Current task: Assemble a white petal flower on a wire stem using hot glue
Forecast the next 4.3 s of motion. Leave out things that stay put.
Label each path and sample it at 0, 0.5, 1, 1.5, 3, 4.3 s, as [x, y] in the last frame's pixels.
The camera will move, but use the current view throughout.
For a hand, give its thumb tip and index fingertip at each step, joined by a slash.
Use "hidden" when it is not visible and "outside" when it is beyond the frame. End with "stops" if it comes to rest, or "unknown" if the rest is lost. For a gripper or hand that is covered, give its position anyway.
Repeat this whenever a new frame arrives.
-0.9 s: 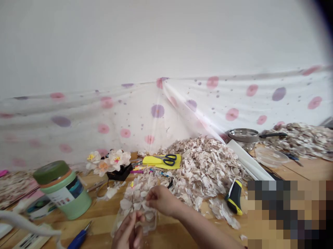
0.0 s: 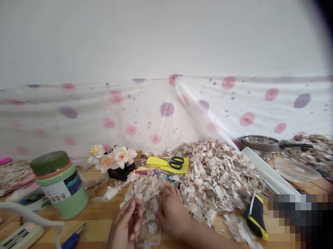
wire stem with yellow and pink flower center: [134, 201] [133, 203] [140, 205] [139, 208] [123, 221] [140, 216]
left hand: [138, 199]/[141, 202] [138, 201]/[141, 202] [149, 207]/[149, 207] [147, 208]/[146, 213] [133, 203]/[132, 199] [150, 209]/[149, 213]
right hand: [158, 213]/[158, 210] [158, 208]/[157, 201] [145, 212]/[153, 214] [150, 200]/[156, 209] [156, 213]/[157, 217] [151, 207]/[151, 210]

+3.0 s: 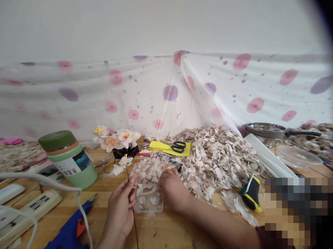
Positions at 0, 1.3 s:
wire stem with yellow and pink flower center: [130, 192] [145, 189]
left hand: [138, 179]/[137, 175] [155, 184]/[153, 187]
right hand: [159, 188]/[160, 191] [155, 182]/[155, 185]

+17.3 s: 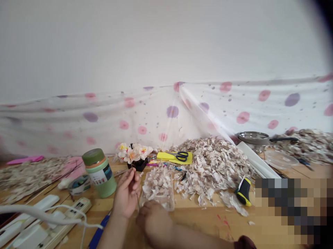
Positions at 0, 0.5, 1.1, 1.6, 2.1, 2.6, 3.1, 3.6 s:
wire stem with yellow and pink flower center: [135, 187] [140, 187] [144, 185] [146, 181] [147, 180] [149, 180] [158, 181] [162, 184]
white petal: hidden hidden hidden hidden hidden [162, 179] [177, 160] [170, 169]
left hand: [137, 171]/[136, 170] [140, 176]/[140, 176] [146, 177]/[146, 178] [148, 177]/[148, 178] [149, 177]/[149, 180] [152, 178]/[152, 181] [158, 186]/[158, 191] [161, 187]/[163, 190]

